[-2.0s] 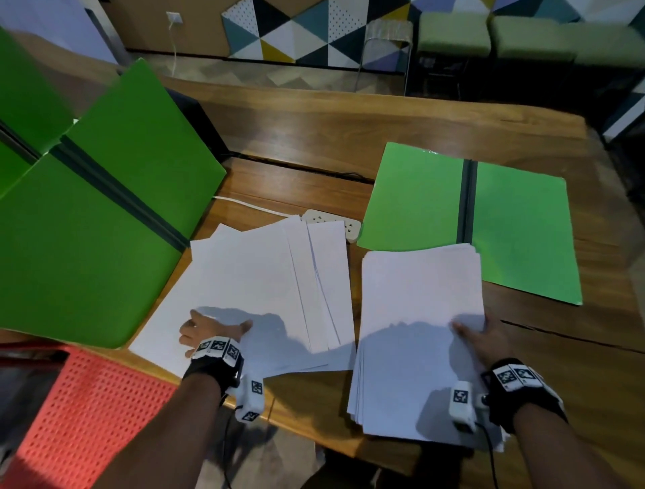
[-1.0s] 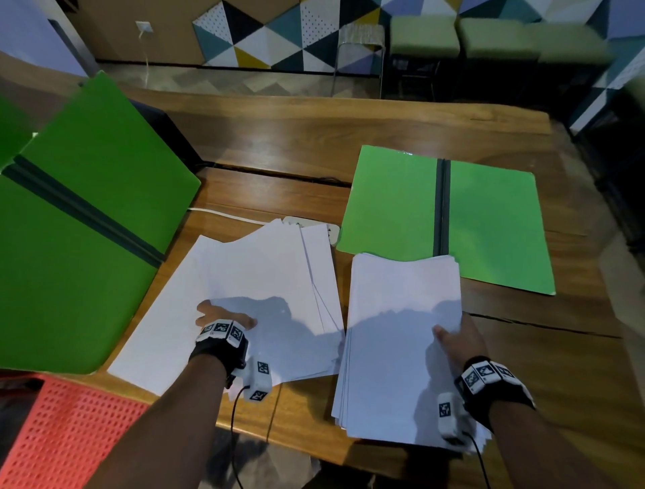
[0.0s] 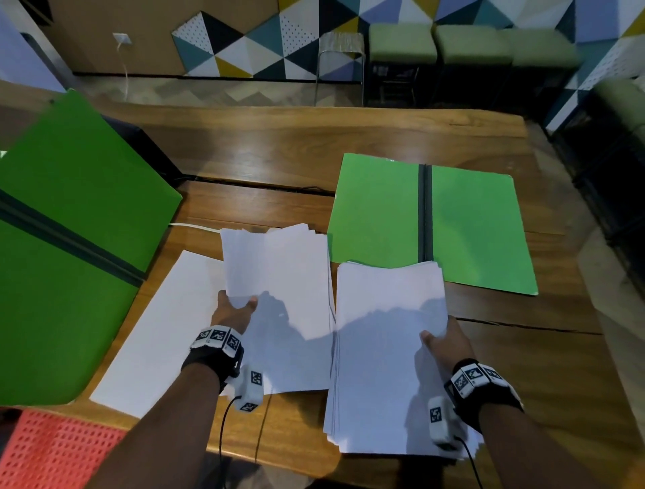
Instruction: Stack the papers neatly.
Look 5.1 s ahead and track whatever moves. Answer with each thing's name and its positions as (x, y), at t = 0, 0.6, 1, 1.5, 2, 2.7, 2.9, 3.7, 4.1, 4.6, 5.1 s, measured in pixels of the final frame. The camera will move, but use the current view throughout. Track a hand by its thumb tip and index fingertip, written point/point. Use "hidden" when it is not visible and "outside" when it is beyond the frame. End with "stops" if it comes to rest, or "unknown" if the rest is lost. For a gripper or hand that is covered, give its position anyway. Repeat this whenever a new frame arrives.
thick stack of white paper: (390, 355) (390, 355) (413, 357) (388, 355) (386, 352) (388, 349) (386, 356) (384, 357) (387, 363) (410, 374) (410, 376)
loose bunch of white sheets: (279, 308) (264, 266) (362, 352) hidden hidden hidden hidden hidden hidden hidden hidden
thin bunch of white sheets: (163, 331) (163, 331) (163, 331) (163, 331) (163, 331) (163, 331) (163, 331) (204, 334) (244, 359) (294, 344) (426, 379)
left hand: (255, 300)/(233, 297) (223, 269)/(222, 270) (325, 328)/(301, 309) (352, 343)/(329, 306) (371, 272)/(355, 249) (463, 282)/(426, 248) (445, 283)/(429, 262) (198, 334)/(144, 331) (217, 353)/(174, 339) (235, 334)/(234, 331) (355, 352)/(343, 341)
right hand: (423, 333)/(433, 323) (422, 332)/(433, 323) (432, 327)/(445, 320) (425, 326)/(446, 300) (427, 318)/(452, 303) (418, 319)/(445, 292) (419, 324)/(447, 294) (419, 322)/(433, 320) (424, 331)/(439, 327) (453, 344)/(467, 341) (471, 343)/(476, 345)

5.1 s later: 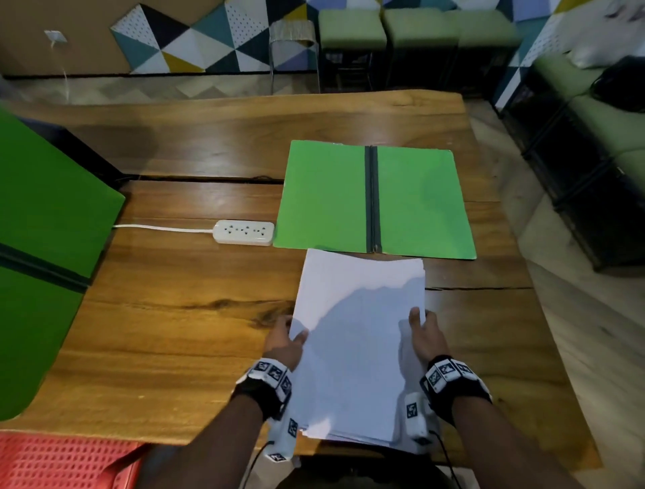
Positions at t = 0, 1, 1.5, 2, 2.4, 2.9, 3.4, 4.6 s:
thick stack of white paper: (361, 346) (375, 248) (385, 268) (382, 267) (382, 272) (381, 242) (385, 243) (379, 245)
left hand: (307, 331)/(297, 321) (342, 275)/(333, 269) (347, 251)/(285, 191) (333, 216)/(330, 207) (330, 221)/(324, 205) (332, 193)/(324, 183) (354, 207)/(339, 192) (337, 211)/(319, 181)
right hand: (413, 308)/(421, 310) (405, 260)/(428, 243) (432, 249)/(480, 211) (452, 227)/(449, 204) (478, 215)/(476, 203) (466, 170)/(444, 210) (463, 173)/(447, 208) (421, 213)/(448, 192)

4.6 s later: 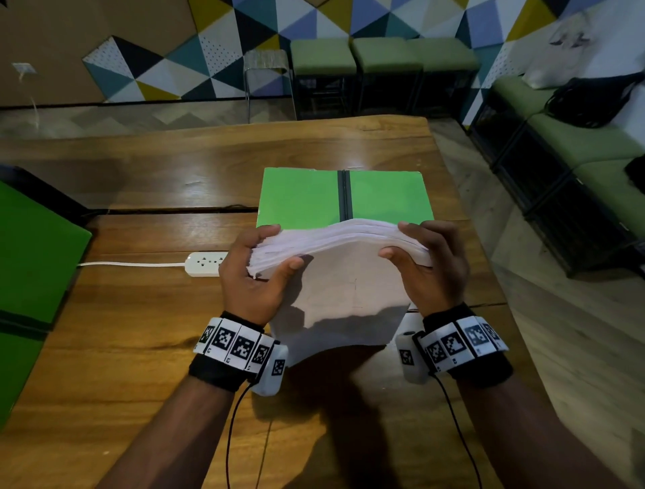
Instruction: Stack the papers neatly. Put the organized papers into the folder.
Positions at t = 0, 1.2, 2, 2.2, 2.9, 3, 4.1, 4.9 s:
thick stack of white paper: (343, 282) (347, 275) (338, 275) (345, 277) (456, 267) (465, 259) (404, 356) (399, 355)
green folder with dark spine: (345, 202) (345, 202) (345, 202) (345, 202) (357, 215) (362, 222) (348, 355) (344, 356)
left hand: (297, 252)/(277, 224) (308, 268)/(293, 251) (316, 300)/(295, 290) (329, 288)/(309, 280) (348, 280)/(344, 262) (355, 287)/(351, 273) (340, 395)/(333, 377) (238, 351)/(206, 347)
right hand: (384, 247)/(407, 225) (383, 249)/(402, 223) (376, 288)/(381, 286) (388, 292)/(399, 269) (485, 273)/(486, 262) (494, 262)/(494, 260) (437, 357)/(440, 348) (436, 359)/(462, 370)

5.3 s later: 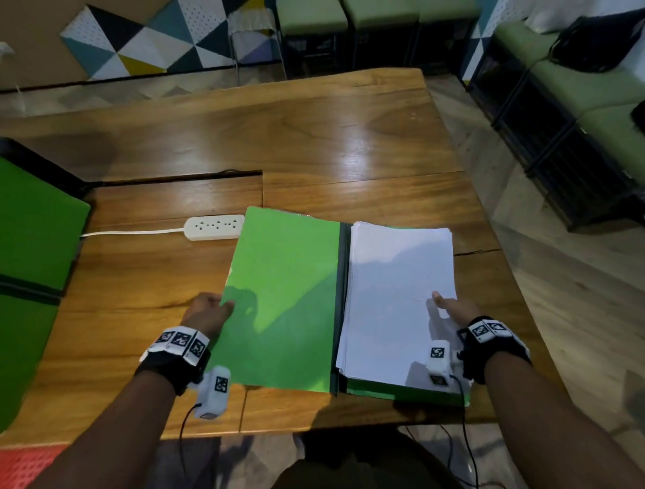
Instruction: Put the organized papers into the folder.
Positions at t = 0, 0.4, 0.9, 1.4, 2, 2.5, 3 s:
green folder with dark spine: (340, 305) (333, 347) (419, 305) (434, 307) (259, 321) (175, 322) (163, 317)
left hand: (236, 299)/(224, 305) (340, 341)/(337, 275) (471, 365)/(452, 316) (372, 310)/(343, 278) (244, 336)/(197, 326) (191, 340)/(147, 321) (191, 333)/(156, 305)
right hand: (426, 293)/(451, 310) (444, 289)/(450, 305) (458, 290)/(450, 319) (442, 298)/(449, 315) (307, 308)/(313, 296) (257, 314)/(270, 304) (252, 312)/(268, 271)

